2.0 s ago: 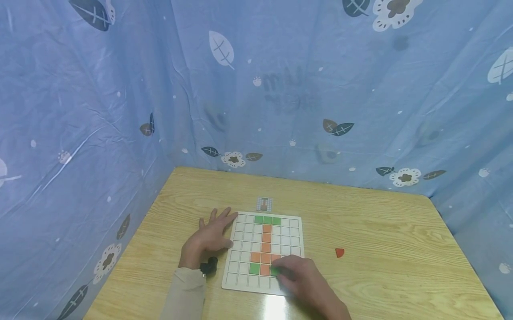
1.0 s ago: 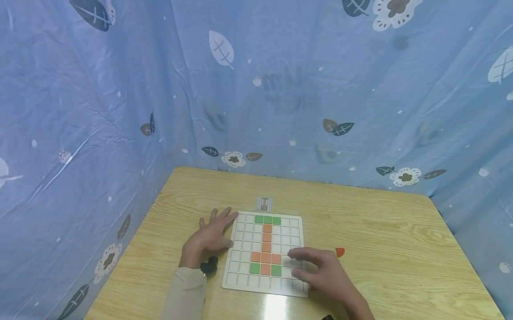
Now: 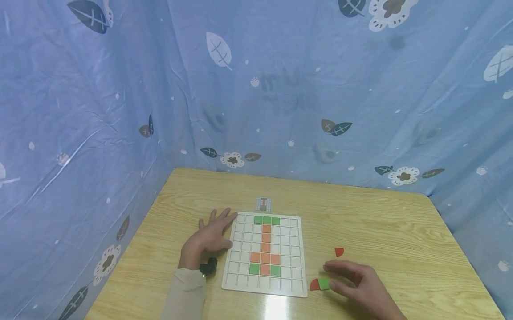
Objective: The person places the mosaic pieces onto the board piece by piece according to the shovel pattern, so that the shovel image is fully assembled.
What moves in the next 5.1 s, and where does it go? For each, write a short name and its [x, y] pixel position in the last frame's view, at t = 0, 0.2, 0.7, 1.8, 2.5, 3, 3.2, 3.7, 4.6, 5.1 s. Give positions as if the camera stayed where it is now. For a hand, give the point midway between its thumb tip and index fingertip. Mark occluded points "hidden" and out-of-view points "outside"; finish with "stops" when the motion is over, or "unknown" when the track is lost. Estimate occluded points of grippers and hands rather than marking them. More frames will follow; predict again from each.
green square tile: [324, 284] [324, 284] [324, 284] [323, 283] [321, 278] [308, 266] [303, 264] [290, 263] [273, 276] [268, 281]
right hand: [329, 277] [328, 280] [325, 285] [325, 286] [323, 279] [313, 267] [308, 266] [295, 264] [279, 280] [272, 285]

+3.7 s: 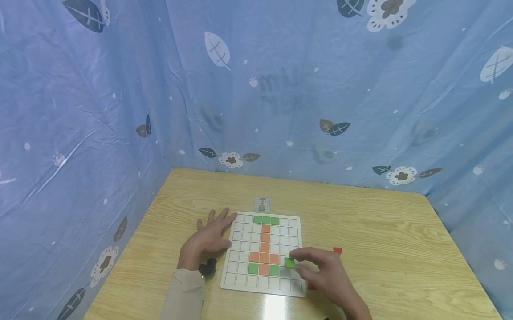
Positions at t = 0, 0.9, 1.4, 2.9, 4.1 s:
green square tile: [289, 263] [272, 276] [267, 281] stops
right hand: [294, 264] [278, 280] [271, 285] [271, 278] [334, 240]

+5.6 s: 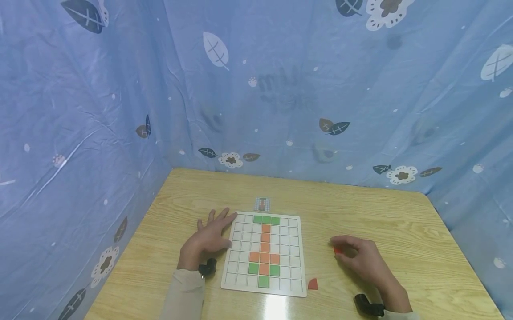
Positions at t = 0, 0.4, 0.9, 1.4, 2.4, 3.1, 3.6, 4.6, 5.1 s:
red quarter-circle tile: [338, 251] [337, 251] [334, 249] [319, 252] [289, 271] [275, 279] hidden hidden hidden
right hand: [336, 251] [334, 251] [333, 250] [318, 254] [289, 275] [273, 286] [269, 288] [269, 282] [269, 282]

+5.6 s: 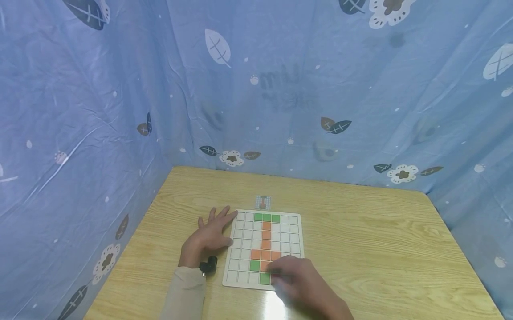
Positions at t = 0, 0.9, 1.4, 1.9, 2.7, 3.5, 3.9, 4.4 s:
red quarter-circle tile: hidden [314, 282] [312, 283] [311, 284] [310, 281] [288, 269] [271, 270] [258, 275]
right hand: [272, 279] [319, 286] [314, 288] [311, 287] [312, 285] [290, 274] [273, 275] [259, 278]

